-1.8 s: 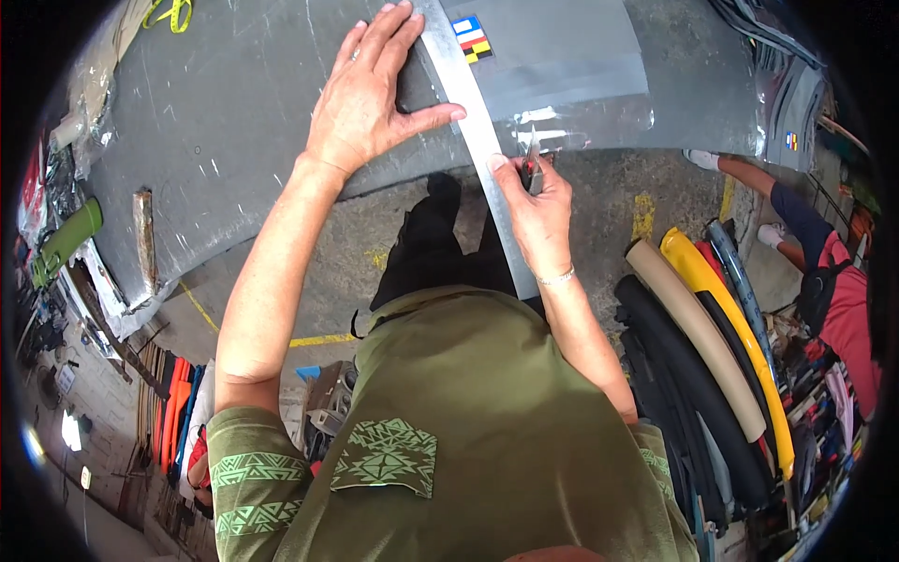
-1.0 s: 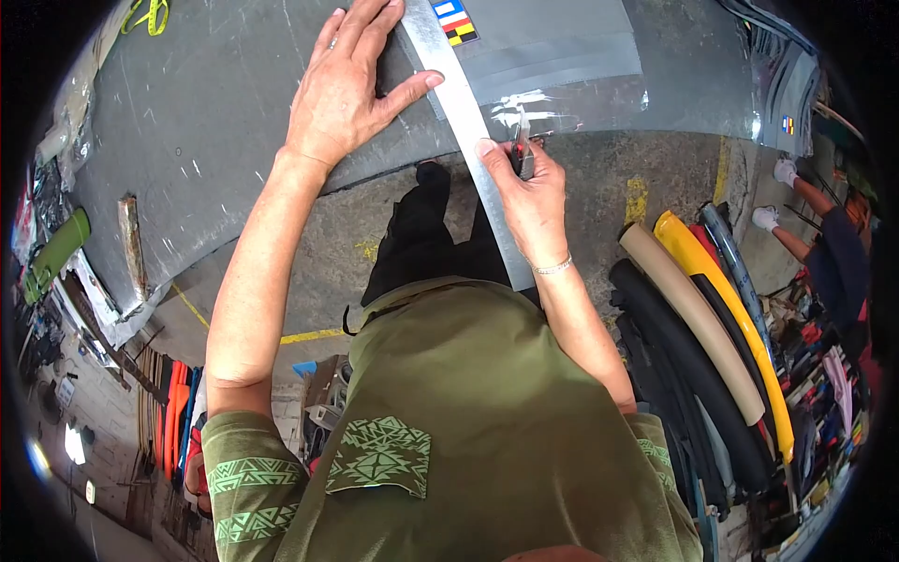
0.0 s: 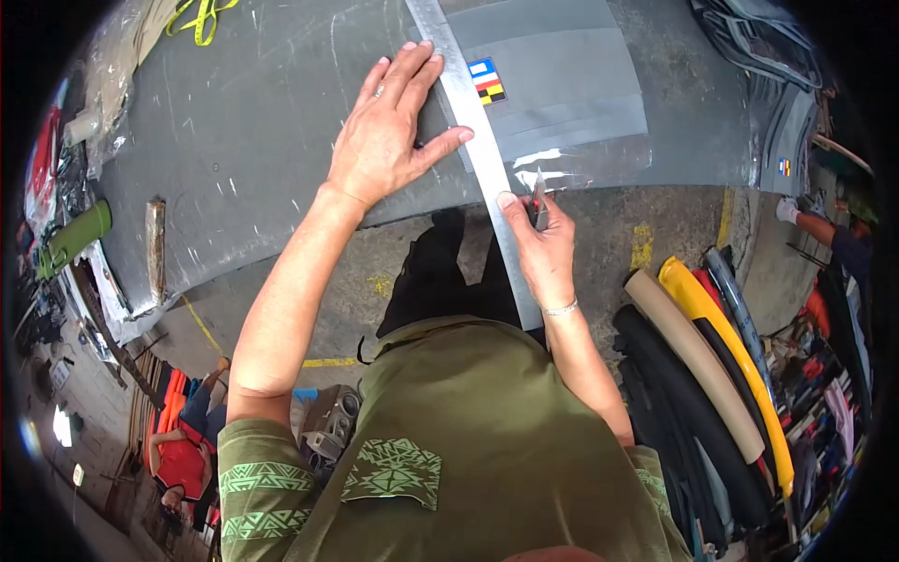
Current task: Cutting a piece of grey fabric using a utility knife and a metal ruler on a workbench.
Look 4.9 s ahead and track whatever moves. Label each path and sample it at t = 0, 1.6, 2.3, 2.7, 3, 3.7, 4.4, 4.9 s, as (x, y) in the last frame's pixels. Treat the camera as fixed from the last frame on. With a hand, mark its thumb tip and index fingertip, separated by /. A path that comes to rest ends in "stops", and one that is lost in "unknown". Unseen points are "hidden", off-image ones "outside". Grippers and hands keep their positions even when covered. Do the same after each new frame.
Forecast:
right hand: (509, 197)/(514, 209) (506, 192)/(507, 194) (507, 192)/(506, 193) (505, 192)/(505, 193) (505, 192)/(509, 193) stops

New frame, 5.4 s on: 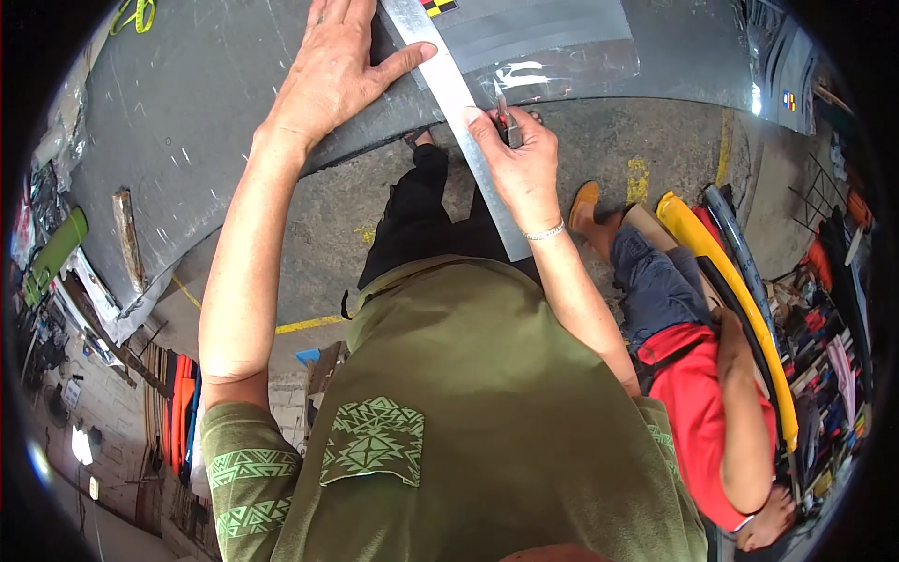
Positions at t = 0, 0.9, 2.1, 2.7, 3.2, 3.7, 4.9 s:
long metal ruler: (438, 66) (443, 63) (454, 77) stops
utility knife: (507, 121) (513, 124) (494, 96) (485, 100) (486, 99) (487, 99) (636, 141)
left hand: (429, 51)/outside (445, 54)/outside (458, 42)/outside (435, 56)/outside unknown
right hand: (471, 115)/(483, 120) (480, 115)/(492, 118) (506, 128)/(513, 70) (498, 124)/(494, 78) unknown

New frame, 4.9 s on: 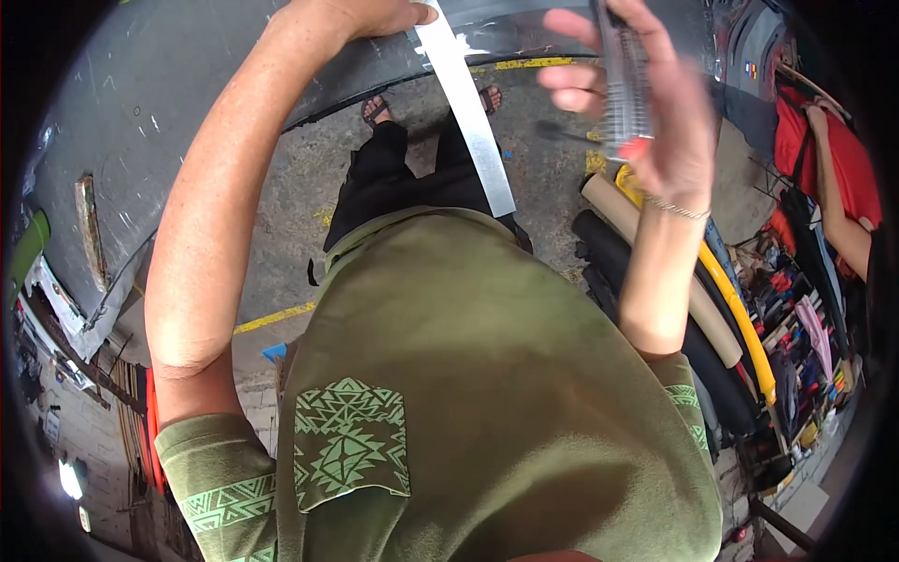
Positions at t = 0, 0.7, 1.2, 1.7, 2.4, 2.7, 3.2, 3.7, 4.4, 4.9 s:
long metal ruler: (437, 39) (428, 35) (430, 37) (432, 36) (436, 36) (439, 35) (436, 39) (431, 13) (429, 22) (429, 22)
utility knife: (622, 77) (501, 17) (445, 1) (446, 4) hidden hidden hidden outside (652, 151) (541, 215)
left hand: (424, 11)/outside (414, 12)/outside (416, 12)/outside (422, 10)/outside (415, 11)/outside (420, 14)/outside (417, 15)/outside (430, 9)/outside outside outside
right hand: (662, 55)/outside outside outside outside outside outside outside outside (668, 201)/(665, 171) (550, 253)/(529, 204)

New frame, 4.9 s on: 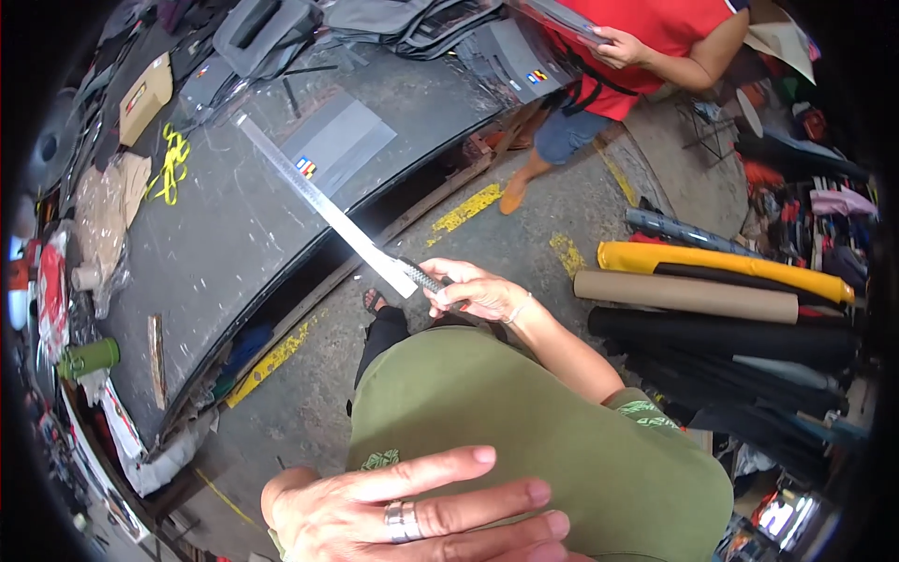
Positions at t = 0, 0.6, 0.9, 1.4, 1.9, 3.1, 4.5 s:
long metal ruler: (323, 205) (319, 201) (318, 184) (432, 162) (400, 132) (325, 191) (331, 183)
utility knife: (423, 278) (379, 237) (389, 250) (504, 318) (489, 274) (393, 235) (364, 215)
grey fabric piece with flag patch: (336, 142) (336, 142) (336, 142) (309, 178) (328, 161) (346, 137) (346, 137)
left hand: outside/(521, 549) (251, 506)/(259, 512) (275, 250)/(287, 225) (343, 243)/(340, 202) (351, 175)/(334, 150) (324, 189)/(294, 162) (319, 178)/(289, 154)
right hand: (438, 298)/(419, 279) (379, 256)/(396, 244) (388, 259)/(398, 240) (488, 310)/(494, 311) (472, 268)/(476, 270) (404, 243)/(406, 225) (371, 225)/(366, 192)

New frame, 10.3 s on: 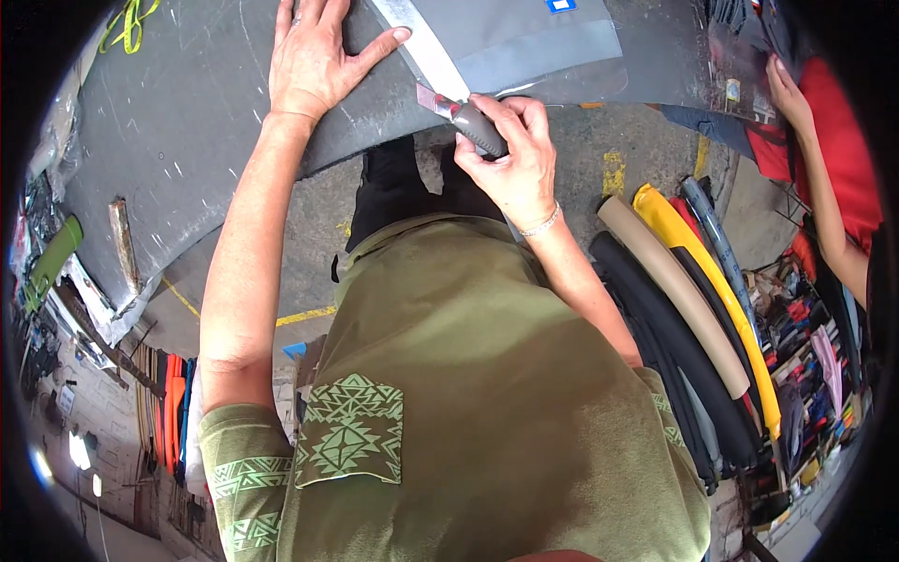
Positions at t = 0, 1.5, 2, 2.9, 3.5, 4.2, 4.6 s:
utility knife: (468, 119) (468, 130) (467, 131) (469, 126) (472, 125) (499, 49) (437, 13)
left hand: (406, 37)/outside (417, 43)/outside (418, 44)/outside (415, 39)/outside (414, 38)/outside (418, 27)/outside (431, 48)/outside
right hand: (472, 142)/(481, 99) (474, 146)/(480, 102) (475, 146)/(482, 102) (475, 144)/(484, 101) (476, 143)/(483, 101) (511, 86)/(519, 41) (465, 45)/outside

